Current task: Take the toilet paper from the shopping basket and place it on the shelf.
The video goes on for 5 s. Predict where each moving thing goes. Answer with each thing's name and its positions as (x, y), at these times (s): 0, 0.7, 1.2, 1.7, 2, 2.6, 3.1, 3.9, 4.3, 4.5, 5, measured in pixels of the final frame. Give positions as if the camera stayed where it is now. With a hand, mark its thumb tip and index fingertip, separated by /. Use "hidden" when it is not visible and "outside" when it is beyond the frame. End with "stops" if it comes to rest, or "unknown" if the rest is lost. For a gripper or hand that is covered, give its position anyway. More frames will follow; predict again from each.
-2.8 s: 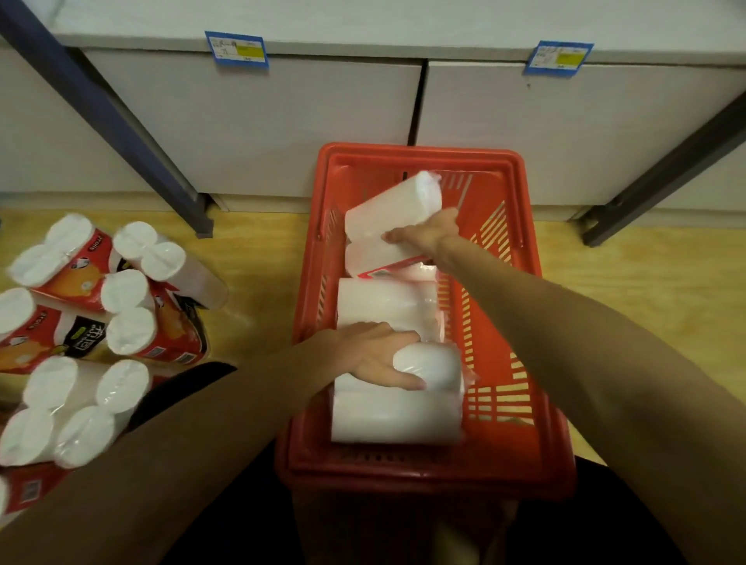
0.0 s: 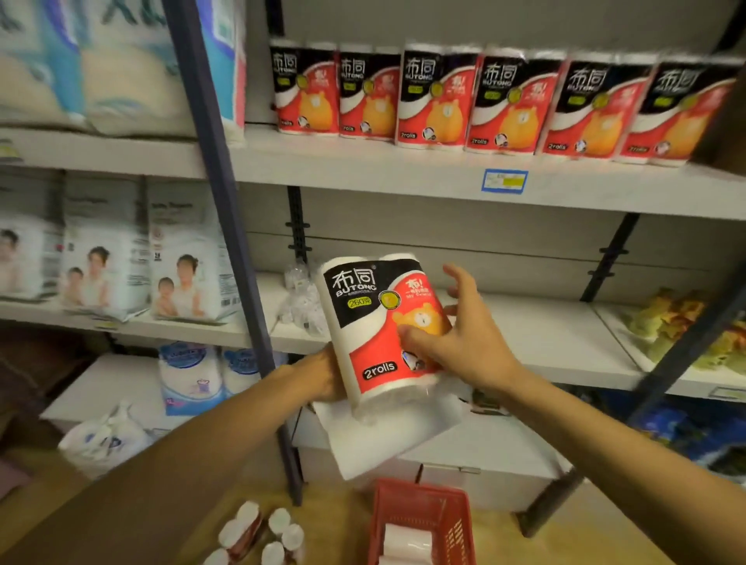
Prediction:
red and black two-roll toilet paper pack: (385, 326) (566, 161) outside (386, 31) (349, 58) (347, 79) stops
red and black two-roll toilet paper pack: hidden hidden (414, 92) (280, 27) (269, 7) (262, 8) outside (398, 19) (447, 32) (457, 13) (434, 36)
right hand: (398, 329)/(436, 267) (543, 144)/(559, 132) outside (387, 30)/outside (350, 66)/(388, 19) (360, 86)/(367, 35) (358, 74)/(365, 37) outside/(438, 37) outside/(484, 47) outside/(496, 47) (440, 20)/outside

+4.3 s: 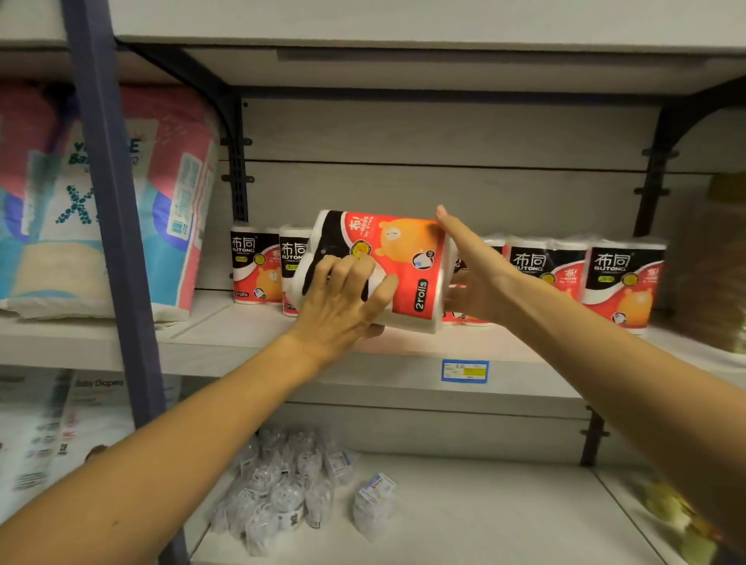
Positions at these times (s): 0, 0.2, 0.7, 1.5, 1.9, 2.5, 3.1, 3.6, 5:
red and black two-roll toilet paper pack: (373, 269) (378, 256) (366, 282) (281, 245) (243, 261) (251, 270) (245, 266) stops
left hand: (374, 310)/(386, 270) (380, 284)/(391, 275) (337, 294)/(357, 299) (227, 301)/(232, 297) (230, 292)/(229, 289) (233, 291)/(226, 289) (240, 289)/(243, 286) (326, 284)/(318, 291) outside
right hand: (430, 215)/(422, 257) (438, 216)/(435, 256) (368, 254)/(384, 193) (273, 239)/(305, 204) (227, 253)/(247, 217) (244, 270)/(244, 219) (247, 255)/(245, 224) (353, 243)/(364, 247) outside

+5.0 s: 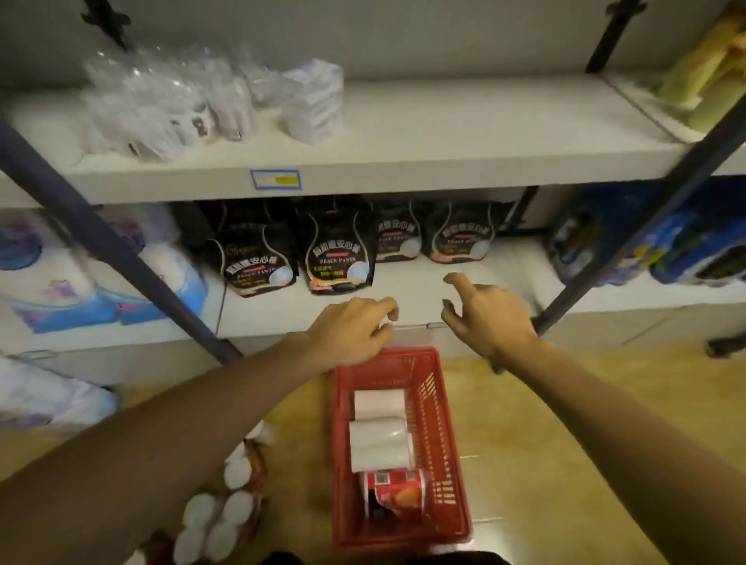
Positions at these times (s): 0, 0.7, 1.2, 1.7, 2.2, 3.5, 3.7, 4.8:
red and black two-roll toilet paper pack: (393, 494) (393, 494) (393, 494) (389, 496) (395, 477) (385, 154) outside hidden
red and black two-roll toilet paper pack: (380, 445) (380, 445) (380, 445) (377, 449) (379, 434) (225, 178) (99, 55) hidden
left hand: (390, 316)/(395, 307) (366, 416)/(373, 403) (369, 442)/(379, 424) (370, 448)/(367, 419) (379, 448)/(372, 409) (245, 197)/(233, 127) (128, 65)/outside unknown
right hand: (440, 296)/(444, 269) (406, 412)/(406, 396) (405, 464)/(407, 434) (415, 489)/(407, 449) (394, 472)/(395, 433) (338, 50)/(372, 35) outside unknown

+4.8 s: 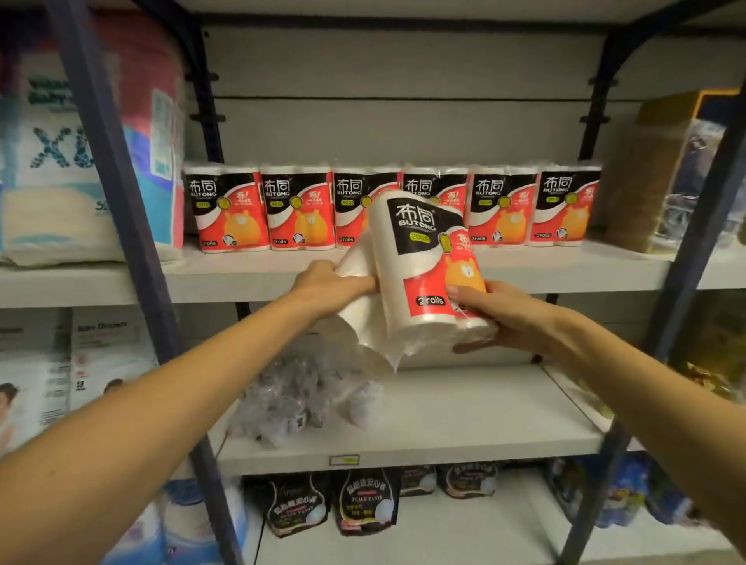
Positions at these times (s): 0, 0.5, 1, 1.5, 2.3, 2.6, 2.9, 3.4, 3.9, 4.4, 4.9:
red and black two-roll toilet paper pack: (431, 268) (556, 180) (581, 208) (568, 211) (575, 211) (581, 208) stops
red and black two-roll toilet paper pack: (361, 297) (451, 231) (487, 208) (485, 206) (496, 185) (479, 211) (443, 233) (447, 270) (529, 192) (522, 204) (525, 206)
left hand: (389, 283)/(358, 283) (452, 204)/(411, 221) (479, 188)/(453, 205) (474, 194)/(457, 205) (493, 191)/(451, 175) (445, 229)/(469, 204) (415, 232)/(430, 230) (420, 255)/(435, 265) (452, 221)/(467, 209) (478, 230)/(476, 225) (482, 236)/(480, 234)
right hand: (440, 298)/(438, 297) (552, 213)/(569, 205) (579, 229)/(609, 208) (571, 225)/(598, 214) (593, 221)/(626, 201) (590, 205)/(621, 179) (511, 186)/(537, 151) (462, 244)/(458, 206) (541, 179)/(557, 142) (523, 198)/(533, 165) (515, 217)/(521, 165)

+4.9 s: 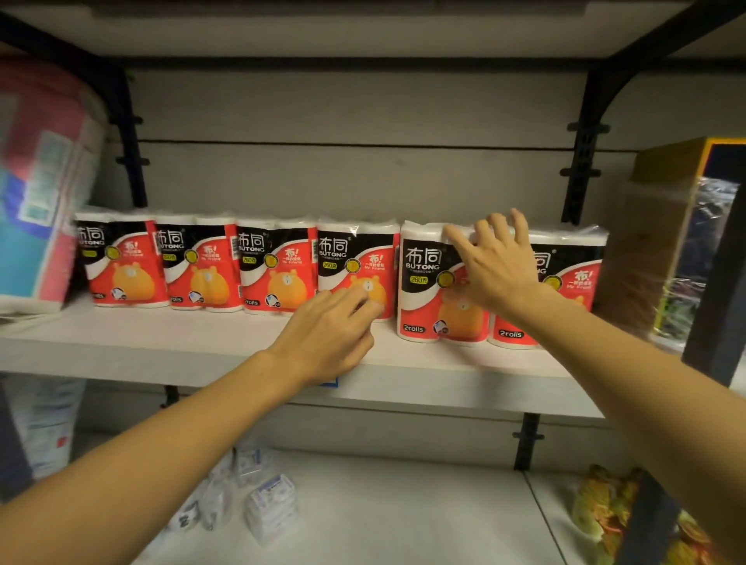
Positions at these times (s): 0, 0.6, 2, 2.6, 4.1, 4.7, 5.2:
left hand: (363, 324)/(367, 318) (366, 345)/(371, 335) outside outside outside outside outside
right hand: (443, 293)/(449, 227) (456, 290)/(449, 230) outside outside outside outside outside

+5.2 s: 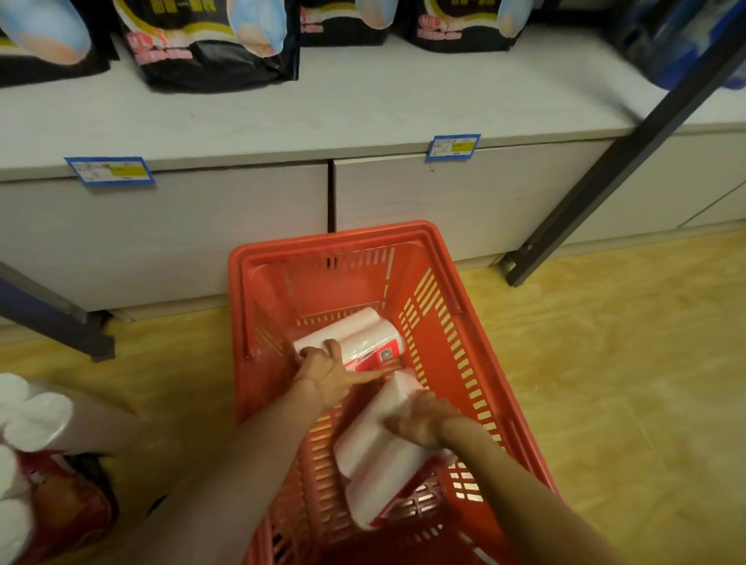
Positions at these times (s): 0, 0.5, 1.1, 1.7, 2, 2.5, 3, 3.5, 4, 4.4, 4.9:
red and black two-roll toilet paper pack: (390, 450) (425, 431) hidden hidden hidden hidden hidden hidden hidden hidden hidden
red and black two-roll toilet paper pack: (350, 346) (351, 327) outside hidden hidden hidden hidden hidden hidden hidden hidden
left hand: (353, 375)/(387, 361) (342, 369)/(374, 336) (184, 104)/(279, 23) unknown
right hand: (379, 415)/(418, 395) (400, 384)/(438, 336) (458, 73)/outside unknown

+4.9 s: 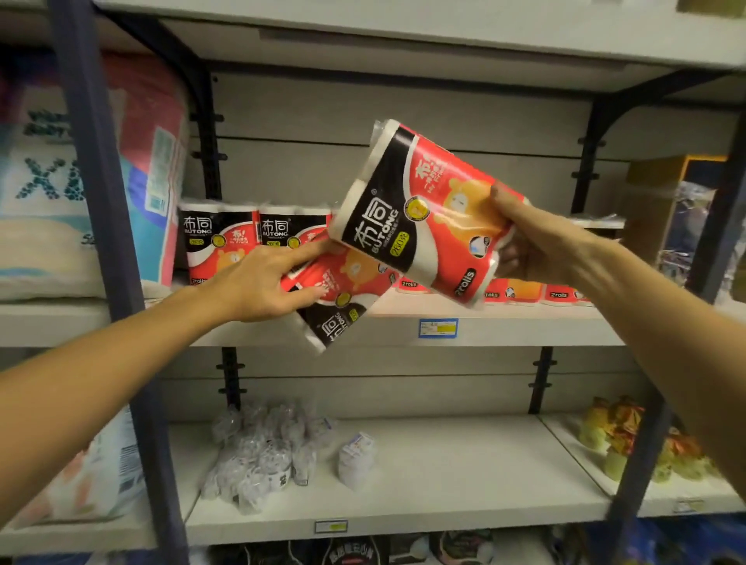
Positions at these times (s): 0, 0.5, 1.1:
red and black two-roll toilet paper pack: (425, 213) (398, 239) (452, 225)
red and black two-roll toilet paper pack: (338, 289) (321, 249) (319, 211)
left hand: (324, 289)/(341, 236) (341, 235)/(333, 194) (314, 226)/(303, 189)
right hand: (486, 190)/(481, 237) (400, 249)/(421, 238) (439, 240)/(470, 227)

